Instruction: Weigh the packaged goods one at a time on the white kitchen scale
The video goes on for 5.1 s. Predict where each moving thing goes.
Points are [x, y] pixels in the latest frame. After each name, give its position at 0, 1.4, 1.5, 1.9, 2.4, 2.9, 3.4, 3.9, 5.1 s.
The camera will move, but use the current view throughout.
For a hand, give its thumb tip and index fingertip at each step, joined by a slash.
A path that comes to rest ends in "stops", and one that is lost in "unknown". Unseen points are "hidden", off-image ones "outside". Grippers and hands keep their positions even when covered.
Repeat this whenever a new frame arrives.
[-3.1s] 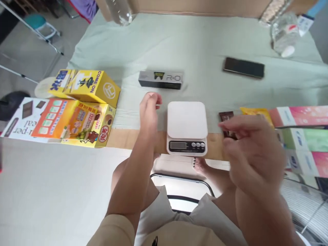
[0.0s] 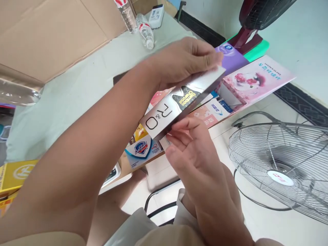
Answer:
silver R&O toothpaste box: [183, 101] [183, 111] stops
yellow COME ON water box: [15, 174] [15, 174] [15, 174] [15, 174] [29, 172] [51, 154] [80, 150] [89, 144] [58, 158]
left hand: [220, 58]/[210, 74] [39, 179]/[48, 182] [31, 186]/[38, 186] [20, 203]/[24, 191] [27, 203]/[26, 194] [26, 193]/[31, 185] [20, 190]/[35, 177] [35, 177]/[43, 170] outside
right hand: [163, 148]/[174, 129] [62, 237]/[36, 236] [49, 241]/[35, 238] [0, 205]/outside [26, 190]/[8, 176] [48, 175]/[24, 161] [87, 173]/[61, 146] [74, 166]/[96, 150] [67, 227]/[64, 160]

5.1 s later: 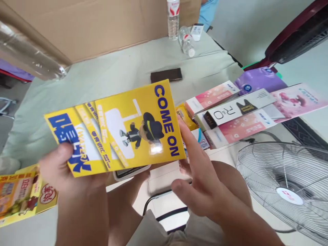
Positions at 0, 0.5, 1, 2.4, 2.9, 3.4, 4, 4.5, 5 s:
yellow COME ON water box: [118, 130] [189, 83] [220, 62] [232, 63] [225, 71] stops
orange wrapped pack: [14, 195] [14, 195] [14, 195] [14, 195] [14, 195] [14, 195] [14, 195] outside [108, 145]
right hand: [169, 188]/[180, 123] [298, 114]/[309, 98] [264, 116]/[275, 103] [262, 114]/[270, 105] unknown

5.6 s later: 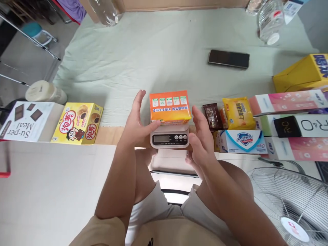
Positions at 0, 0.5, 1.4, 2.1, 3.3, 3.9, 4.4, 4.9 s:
orange wrapped pack: [170, 107] [170, 107] [269, 65] outside hidden hidden hidden outside
yellow puff snack box: [78, 123] [78, 123] [78, 123] [78, 123] [78, 123] [69, 130] [62, 128] [161, 116]
left hand: [159, 126]/[143, 91] [168, 129]/[150, 91] [254, 120]/[225, 47] outside [111, 119]/[111, 118] [48, 142]/[37, 142] [19, 146]/[29, 139] [127, 124]/[130, 111]
right hand: [189, 134]/[195, 108] [182, 131]/[186, 108] [284, 116]/outside outside [165, 154]/[152, 138] [81, 121]/[78, 112] [102, 123]/[97, 108] [182, 133]/[187, 114]

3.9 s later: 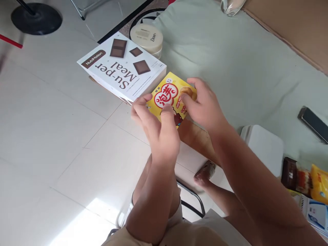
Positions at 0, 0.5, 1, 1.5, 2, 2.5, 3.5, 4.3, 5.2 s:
yellow puff snack box: [171, 100] [227, 110] [283, 150] [267, 144] [259, 138] [298, 141] [318, 148] [321, 156] [321, 156]
left hand: [163, 107]/[155, 100] [193, 110]/[189, 102] outside/[286, 135] [299, 149]/[271, 132] [293, 152]/[267, 132] outside outside outside [112, 88]/[114, 79]
right hand: [184, 97]/[184, 85] [247, 127]/[253, 108] [295, 179]/[309, 163] [296, 182]/[312, 166] [292, 177]/[294, 159] [327, 202]/outside outside outside [150, 68]/[153, 67]

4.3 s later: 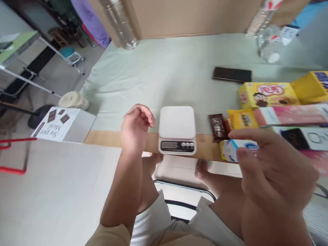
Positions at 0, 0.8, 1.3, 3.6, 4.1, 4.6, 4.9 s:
white Super Meal box: [63, 124] [70, 128] [32, 121] [274, 60] [281, 69] [286, 75] [284, 78]
left hand: [141, 106]/[149, 118] [44, 147]/[47, 141] [12, 159]/outside [274, 59]/[250, 31] unknown
right hand: [234, 146]/[232, 138] [75, 120]/[80, 117] [64, 127]/[63, 120] outside outside outside outside

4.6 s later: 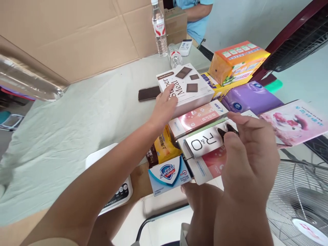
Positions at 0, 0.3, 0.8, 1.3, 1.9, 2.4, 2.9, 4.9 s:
round cream Dove jar: outside outside outside outside outside [20, 194] [93, 180] outside
left hand: [175, 100]/[174, 84] [153, 106]/[155, 102] outside outside outside outside [67, 217]/[66, 187] outside
right hand: [228, 132]/[233, 118] [231, 142]/[236, 130] [71, 205]/[78, 201] outside outside [8, 225]/outside [78, 204]/[73, 181] outside

